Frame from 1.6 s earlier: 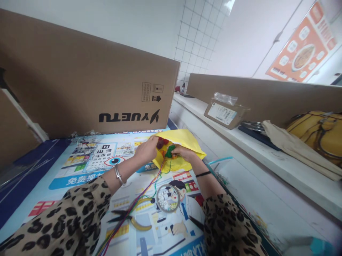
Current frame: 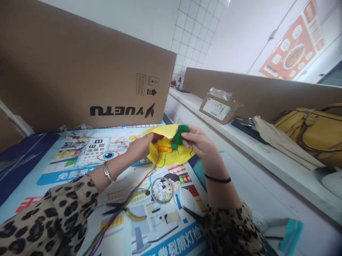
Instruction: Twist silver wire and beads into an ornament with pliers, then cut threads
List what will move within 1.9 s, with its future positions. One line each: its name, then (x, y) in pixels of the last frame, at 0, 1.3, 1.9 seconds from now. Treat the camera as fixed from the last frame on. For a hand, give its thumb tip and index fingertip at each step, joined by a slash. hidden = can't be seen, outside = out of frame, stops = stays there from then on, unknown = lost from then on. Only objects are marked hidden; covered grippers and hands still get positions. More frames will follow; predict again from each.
green yarn bundle: (179, 136) (163, 151) (165, 155)
right hand: (182, 136)/(180, 135) (165, 152)/(166, 149) (162, 160)/(164, 151)

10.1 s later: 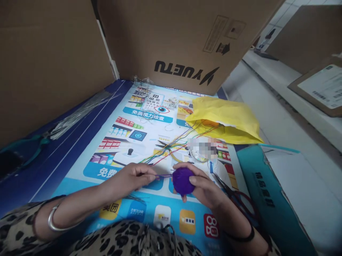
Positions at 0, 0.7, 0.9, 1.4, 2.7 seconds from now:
purple yarn ball: (183, 181) (182, 180) (183, 178) (184, 172) (174, 173)
left hand: (158, 176)/(156, 180) (169, 172)/(165, 166) (182, 189)/(179, 171) (178, 171)/(175, 164) (174, 181)/(178, 163)
right hand: (188, 180)/(176, 168) (176, 193)/(176, 165) (173, 190)/(178, 163) (176, 183)/(183, 159) (186, 175)/(185, 169)

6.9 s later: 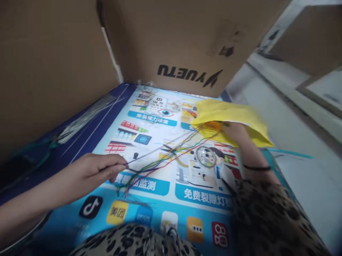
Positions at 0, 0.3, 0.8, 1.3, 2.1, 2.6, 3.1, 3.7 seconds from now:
bunch of colored threads: (158, 162) (149, 166) (143, 171) (144, 171) (148, 169) (146, 170) (154, 165) (129, 174)
left hand: (125, 168)/(125, 172) (138, 174)/(136, 184) (122, 185)/(125, 189) (108, 178)/(114, 178) (119, 183)/(133, 187) (116, 182)/(130, 182) (131, 178)/(132, 179) (124, 176)/(120, 179)
right hand: (218, 126)/(220, 126) (164, 168)/(158, 153) (154, 176)/(153, 180) (160, 167)/(160, 171) (163, 157)/(161, 158) (163, 160)/(162, 160) (171, 162)/(168, 157) (130, 176)/(130, 176)

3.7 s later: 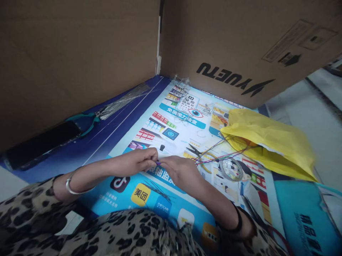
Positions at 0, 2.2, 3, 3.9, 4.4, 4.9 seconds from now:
bunch of colored threads: (160, 163) (178, 150) (168, 151) (151, 160) (154, 157) (184, 151)
red-handled scissors: (262, 228) (264, 231) (190, 200) (159, 160) stops
left hand: (157, 164)/(153, 166) (147, 152)/(149, 152) (141, 153)/(140, 162) (141, 157)/(138, 166) (137, 139)/(133, 145) (166, 159)/(160, 165)
right hand: (161, 165)/(159, 165) (272, 250)/(269, 230) (177, 202)/(181, 184) (157, 157)/(168, 150) stops

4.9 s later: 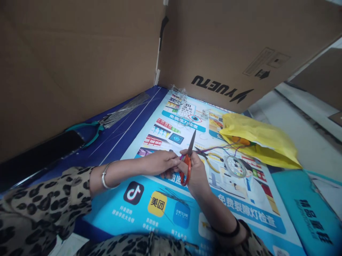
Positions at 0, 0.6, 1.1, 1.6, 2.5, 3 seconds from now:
bunch of colored threads: (198, 152) (175, 156) (193, 150) (200, 163) (194, 162) (208, 163)
red-handled scissors: (188, 160) (189, 157) (191, 192) (190, 197) (194, 187) (199, 187)
left hand: (182, 161)/(176, 169) (175, 153)/(168, 159) (174, 148)/(168, 157) (183, 171)/(170, 182) (178, 168)/(180, 149) (195, 170)/(195, 164)
right hand: (177, 160)/(182, 153) (181, 156)/(182, 151) (185, 197)/(176, 187) (180, 195)/(173, 190) (188, 186)/(180, 187) (192, 184)/(188, 190)

